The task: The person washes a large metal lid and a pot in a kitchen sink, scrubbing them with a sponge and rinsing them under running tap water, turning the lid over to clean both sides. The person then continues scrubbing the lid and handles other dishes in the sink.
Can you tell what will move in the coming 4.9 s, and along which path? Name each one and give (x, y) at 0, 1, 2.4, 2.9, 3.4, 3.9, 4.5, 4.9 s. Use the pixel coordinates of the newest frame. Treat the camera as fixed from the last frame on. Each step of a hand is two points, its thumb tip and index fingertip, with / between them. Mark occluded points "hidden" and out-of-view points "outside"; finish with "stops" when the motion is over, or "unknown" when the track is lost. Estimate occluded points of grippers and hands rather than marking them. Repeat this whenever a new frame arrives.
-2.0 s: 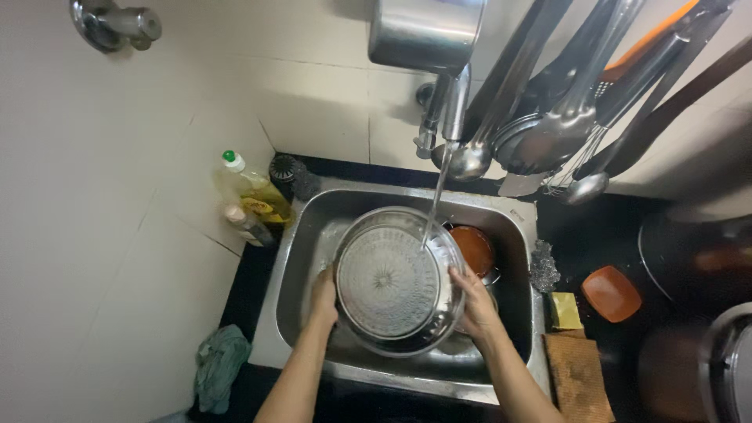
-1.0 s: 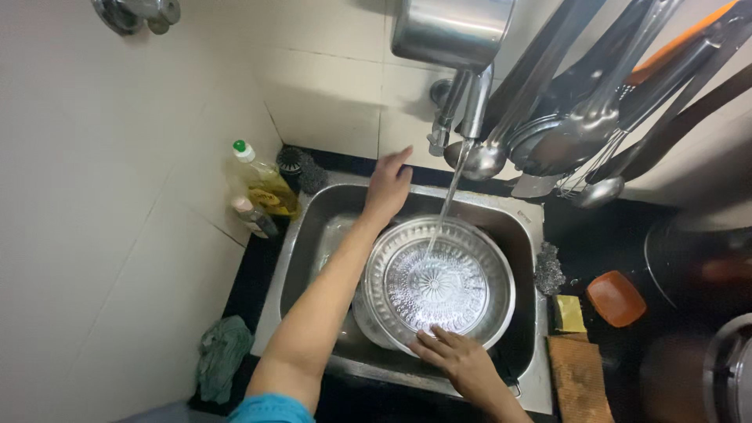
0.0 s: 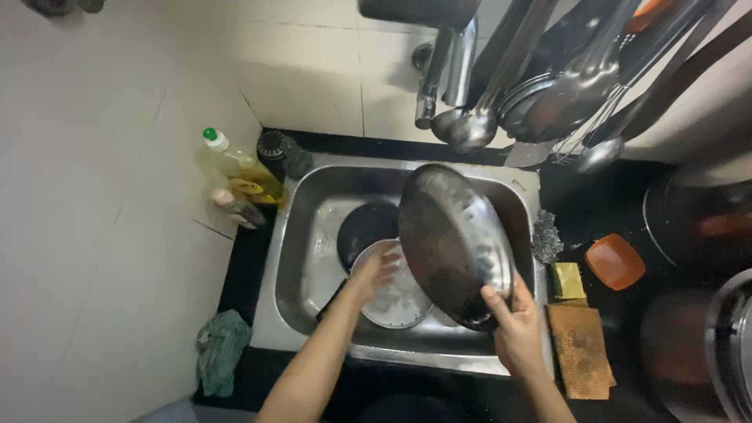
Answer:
large embossed steel lid: (455, 247) (452, 322) hidden hidden hidden hidden outside outside
plain round steel plate: (394, 289) (394, 289) (394, 289) (379, 274) (365, 242) (440, 284) (458, 286) (479, 282)
yellow sponge: (568, 281) (568, 281) (568, 281) (568, 281) (568, 281) (568, 281) (552, 278) (594, 258)
left hand: (382, 243)/(393, 245) (374, 268)/(382, 270) (359, 303)/(355, 296) (357, 308)/(353, 298) (360, 300)/(347, 278) (415, 309)/(395, 269) (370, 302)/(387, 269) (376, 298)/(397, 270)
right hand: (484, 291)/(492, 263) (516, 403)/(503, 378) (439, 316)/(429, 292) (401, 327)/(402, 327) (381, 290)/(379, 278) (436, 256)/(430, 243) (537, 291)/(561, 271) (588, 257)/(596, 248)

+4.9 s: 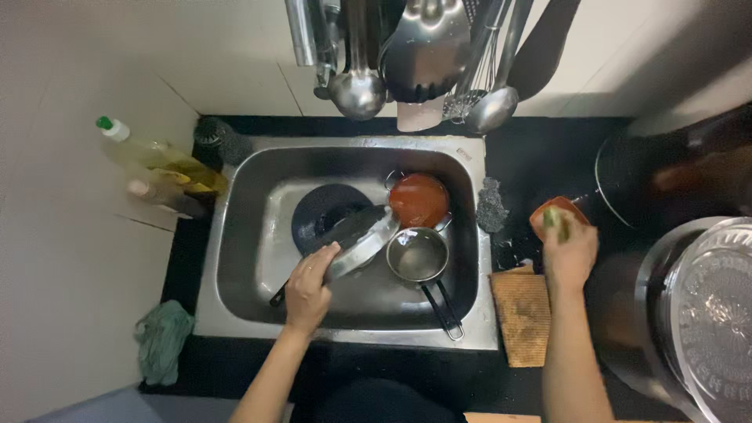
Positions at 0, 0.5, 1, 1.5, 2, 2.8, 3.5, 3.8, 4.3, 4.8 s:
plain round steel plate: (358, 243) (355, 230) (349, 222) (318, 217) (301, 208) (304, 238) (319, 228) (334, 236) (348, 252) (323, 239)
yellow sponge: (556, 223) (564, 216) (411, 214) (353, 218) (375, 175) (383, 235) (343, 265) (380, 211) (376, 198) (365, 223)
left hand: (318, 276)/(334, 246) (322, 265)/(337, 238) (328, 226)/(321, 206) (335, 221)/(327, 204) (339, 204)/(338, 197) (305, 219)/(302, 212) (300, 221)/(300, 216) (301, 221)/(299, 215) (322, 226)/(319, 217) (297, 222)/(298, 217)
right hand: (549, 222)/(558, 212) (555, 215)/(561, 225) (422, 228)/(420, 208) (360, 243)/(356, 229) (378, 194)/(373, 187) (387, 252)/(380, 238) (366, 266)/(352, 257) (387, 236)/(378, 221) (375, 215)/(375, 207) (360, 268)/(368, 234)

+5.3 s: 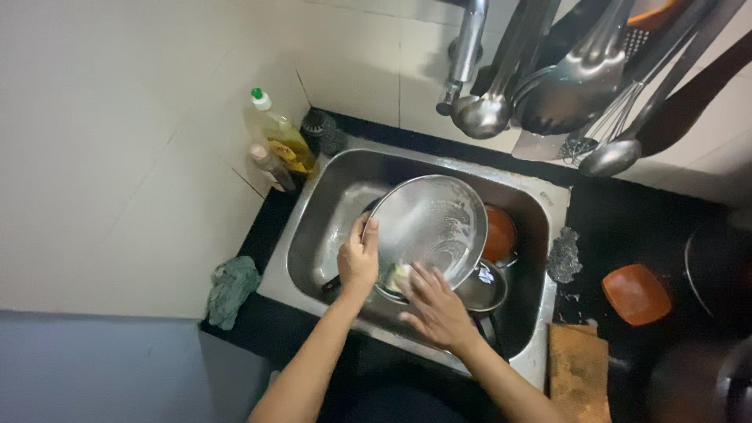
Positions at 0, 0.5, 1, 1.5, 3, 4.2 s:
plain round steel plate: (428, 237) (444, 243) (424, 240) (423, 238) (425, 227) (435, 242)
yellow sponge: (399, 278) (398, 272) (415, 293) (411, 290) (433, 281) (446, 293)
left hand: (373, 220)/(369, 215) (389, 213)/(381, 206) (389, 222)/(359, 195) (382, 220)/(362, 192) (392, 236)/(363, 212) (396, 227)/(375, 201)
right hand: (403, 311)/(400, 274) (391, 305)/(396, 277) (415, 305)/(411, 289) (421, 305)/(417, 294) (428, 297)/(425, 283) (449, 310)/(442, 293)

